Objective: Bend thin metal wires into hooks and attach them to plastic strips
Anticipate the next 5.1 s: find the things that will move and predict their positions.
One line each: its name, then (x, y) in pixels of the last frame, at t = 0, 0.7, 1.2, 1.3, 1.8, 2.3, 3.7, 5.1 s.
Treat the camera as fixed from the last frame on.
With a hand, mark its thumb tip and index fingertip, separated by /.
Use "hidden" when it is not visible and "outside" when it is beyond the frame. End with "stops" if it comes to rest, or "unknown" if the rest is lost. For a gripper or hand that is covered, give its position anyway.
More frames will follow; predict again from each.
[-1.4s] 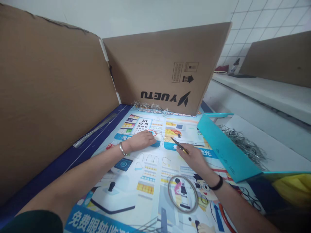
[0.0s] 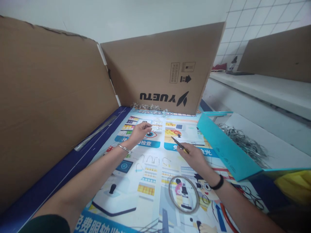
thin wire ring with bent loops: (155, 126) (157, 135) (155, 146) (155, 149) (146, 149) (156, 140) (154, 149) (157, 155)
left hand: (152, 128)/(152, 127) (154, 134)/(152, 135) (153, 139)/(149, 139) (153, 141)/(149, 140) (144, 146)/(142, 143) (153, 138)/(156, 137) (149, 138)/(152, 136) (153, 143)/(155, 143)

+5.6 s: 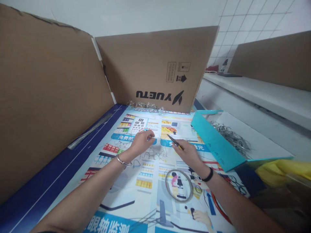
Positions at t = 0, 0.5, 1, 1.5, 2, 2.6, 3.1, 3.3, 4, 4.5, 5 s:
yellow-handled needle-nose pliers: (175, 142) (175, 143) (172, 146) (173, 144) (173, 145) (172, 145) (173, 145) (173, 145) (173, 146) (167, 156) (165, 159)
thin wire ring with bent loops: (155, 151) (157, 151) (158, 154) (150, 153) (150, 154) (148, 153) (148, 151) (148, 152) (150, 153) (148, 167) (148, 175)
left hand: (153, 139)/(154, 139) (154, 137)/(156, 140) (153, 143)/(153, 144) (146, 140)/(148, 139) (146, 141)/(148, 140) (144, 140)/(147, 138) (145, 135)/(147, 134) (144, 136)/(147, 134) (144, 136)/(146, 135) (141, 154)/(143, 151) (141, 168)/(143, 159)
right hand: (174, 145)/(172, 143) (173, 147)/(171, 143) (171, 149)/(170, 146) (171, 149)/(170, 146) (171, 149)/(170, 146) (171, 149)/(170, 146) (171, 149)/(170, 146) (171, 149)/(170, 146) (171, 149)/(170, 146) (166, 159)/(164, 156) (164, 163)/(162, 159)

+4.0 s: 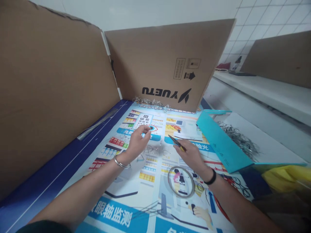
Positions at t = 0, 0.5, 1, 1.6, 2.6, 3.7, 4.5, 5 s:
yellow-handled needle-nose pliers: (177, 143) (171, 152) (169, 155) (166, 157) stops
thin wire ring with bent loops: (155, 148) (152, 162) (151, 169) (149, 172) stops
left hand: (149, 132)/(151, 131) (146, 149)/(148, 146) (145, 162)/(148, 153) (144, 162)/(146, 156) (143, 161)/(146, 155) (149, 164)/(153, 162) (146, 163)/(151, 163) (146, 164)/(150, 155)
right hand: (175, 146)/(174, 143) (170, 155)/(168, 152) (167, 159)/(166, 155) (168, 161)/(165, 156) stops

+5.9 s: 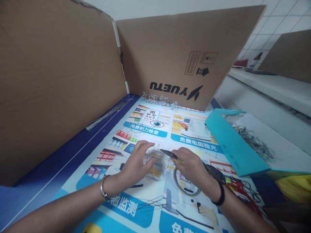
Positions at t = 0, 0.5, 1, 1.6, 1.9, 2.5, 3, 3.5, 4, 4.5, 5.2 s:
yellow-handled needle-nose pliers: (172, 155) (171, 155) (171, 156) (169, 158) (169, 158) (169, 157) (169, 157) (172, 155) (167, 162) stops
thin wire ring with bent loops: (156, 164) (156, 166) (157, 167) (156, 168) (156, 169) (156, 169) (156, 172) (154, 170) (153, 173) (153, 176) (155, 175)
left hand: (151, 159)/(155, 146) (161, 181)/(162, 147) (161, 186)/(164, 154) (160, 183)/(162, 156) (161, 178)/(159, 160) (162, 185)/(162, 157) (158, 158)/(160, 156) (154, 154)/(154, 157) stops
right hand: (173, 158)/(171, 154) (173, 158)/(170, 155) (173, 160)/(170, 155) (172, 161)/(168, 156) (171, 161)/(168, 157) (170, 160)/(169, 156) (170, 161)/(167, 157) (174, 159)/(172, 154) (174, 163)/(170, 160) (173, 165)/(171, 164) (173, 166)/(170, 163)

